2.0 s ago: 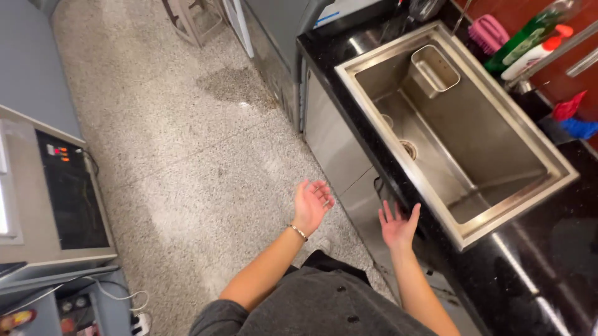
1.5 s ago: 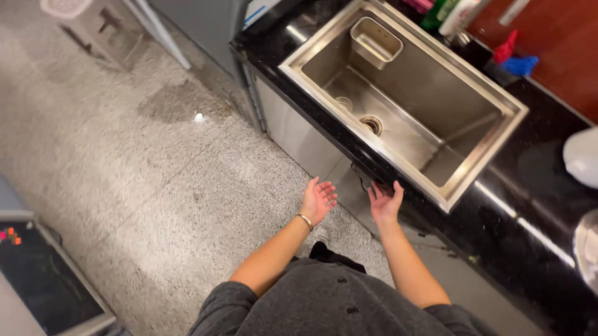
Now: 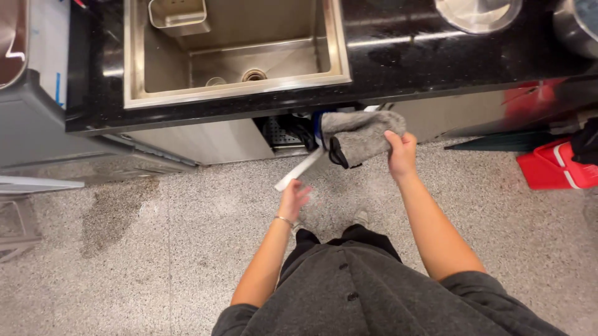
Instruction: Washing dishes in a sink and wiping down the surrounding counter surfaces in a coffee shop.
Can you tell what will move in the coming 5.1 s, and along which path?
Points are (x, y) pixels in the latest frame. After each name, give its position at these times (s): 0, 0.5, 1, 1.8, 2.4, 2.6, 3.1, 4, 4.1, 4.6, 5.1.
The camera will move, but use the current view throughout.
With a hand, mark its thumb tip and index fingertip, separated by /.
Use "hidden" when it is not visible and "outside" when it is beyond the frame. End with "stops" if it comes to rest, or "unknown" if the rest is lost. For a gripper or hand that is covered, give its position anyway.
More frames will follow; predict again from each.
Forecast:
gray cloth with black trim: (363, 135) (458, 145) (445, 91) (382, 47) (496, 45) (446, 58) (526, 51) (368, 63) (340, 76) (219, 86) (113, 98)
stainless steel cabinet door: (320, 155) (326, 132) (322, 124) hidden hidden hidden hidden (305, 113) (305, 113) (305, 113) hidden
left hand: (297, 180)/(300, 181) (325, 149)/(322, 149) (301, 116)/(312, 111) (331, 56)/(342, 63) (389, 42)/(398, 48) (401, 40)/(410, 44) (425, 33)/(428, 35) (257, 101)/(268, 92) (229, 114)/(241, 105) (142, 135)/(150, 128) (43, 116)/(52, 110)
right hand: (387, 135)/(385, 137) (456, 141)/(460, 137) (425, 96)/(429, 89) (347, 55)/(359, 32) (465, 34)/(485, 22) (430, 73)/(425, 50) (493, 54)/(509, 33) (343, 84)/(341, 57) (321, 104)/(312, 82) (205, 120)/(190, 96) (101, 127)/(83, 101)

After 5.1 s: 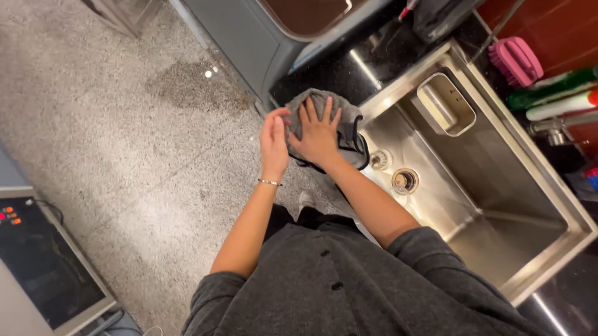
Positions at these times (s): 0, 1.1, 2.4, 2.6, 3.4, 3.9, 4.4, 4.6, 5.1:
gray cloth with black trim: (325, 129) (249, 103) outside outside outside outside outside outside outside
left hand: (277, 117)/(287, 111) (234, 96)/(228, 71) outside outside outside outside outside outside outside
right hand: (291, 136)/(305, 104) (268, 99)/(267, 82) outside outside outside outside outside outside outside

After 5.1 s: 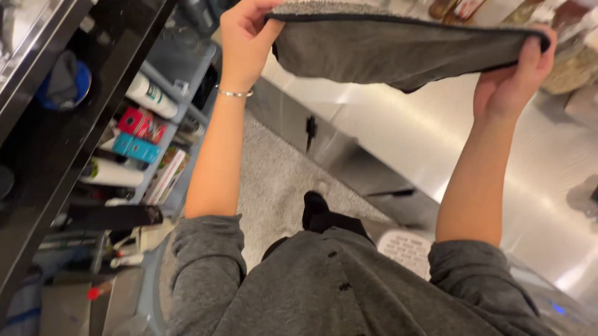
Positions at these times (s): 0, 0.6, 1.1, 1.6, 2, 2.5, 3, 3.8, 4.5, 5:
gray cloth with black trim: (397, 49) (350, 93) (343, 93) (309, 72) (308, 55) (302, 89) (297, 84) (177, 202) (151, 274) outside
left hand: (282, 21)/(283, 10) (297, 100)/(297, 98) (295, 57)/(286, 42) (272, 48)/(269, 46) (243, 48)/(248, 48) (219, 101)/(228, 99) (202, 160)/(211, 155) (152, 198)/(158, 196) (145, 288)/(119, 279) outside
right hand: (531, 42)/(535, 34) (410, 118)/(410, 117) (387, 100)/(396, 97) (293, 94)/(300, 68) (298, 71)/(295, 46) (306, 110)/(289, 89) (302, 103)/(283, 86) (209, 177)/(211, 176) (168, 256)/(158, 258) (158, 318)/(152, 330)

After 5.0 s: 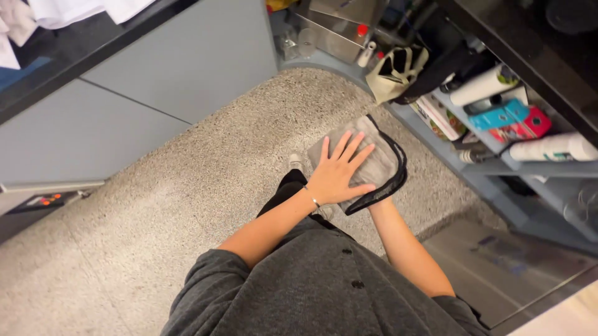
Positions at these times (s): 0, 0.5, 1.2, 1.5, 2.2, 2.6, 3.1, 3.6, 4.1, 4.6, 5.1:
gray cloth with black trim: (360, 164) (322, 66) outside outside outside outside outside outside (451, 4) (415, 113) (367, 252)
left hand: (375, 189)/(371, 145) (323, 83)/(322, 43) outside outside outside outside outside outside outside (442, 95)/(439, 97) (357, 247)/(362, 256)
right hand: (382, 153)/(366, 136) (362, 65)/(335, 51) outside outside outside outside outside outside outside (406, 157)/(403, 151) (352, 259)/(358, 246)

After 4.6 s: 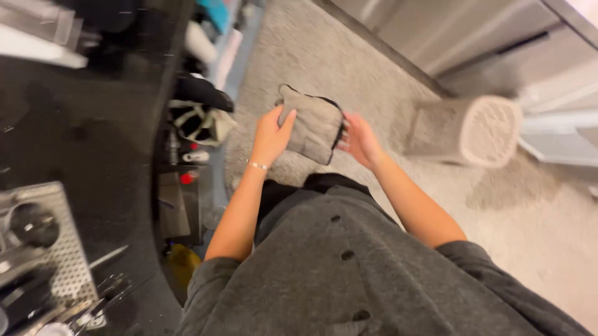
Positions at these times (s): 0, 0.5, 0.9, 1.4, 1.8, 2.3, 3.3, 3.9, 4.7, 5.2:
gray cloth with black trim: (310, 124) (422, 119) (482, 141) (565, 200) (585, 271) outside outside outside outside outside
left hand: (295, 113)/(291, 111) (471, 126)/(472, 115) (550, 112)/(529, 92) outside outside outside outside outside outside outside
right hand: (357, 114)/(338, 112) (462, 115)/(443, 112) (572, 145)/(546, 133) outside outside outside outside outside outside outside

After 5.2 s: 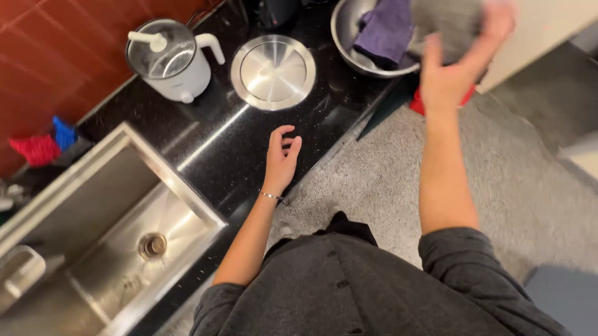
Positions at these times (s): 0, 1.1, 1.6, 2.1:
gray cloth with black trim: (448, 26) (378, 24) stops
left hand: (300, 143)/(293, 132) (300, 155)/(279, 139) unknown
right hand: (436, 53)/(487, 16) (325, 131)/(314, 109) (316, 142)/(306, 133) (317, 157)/(309, 150)

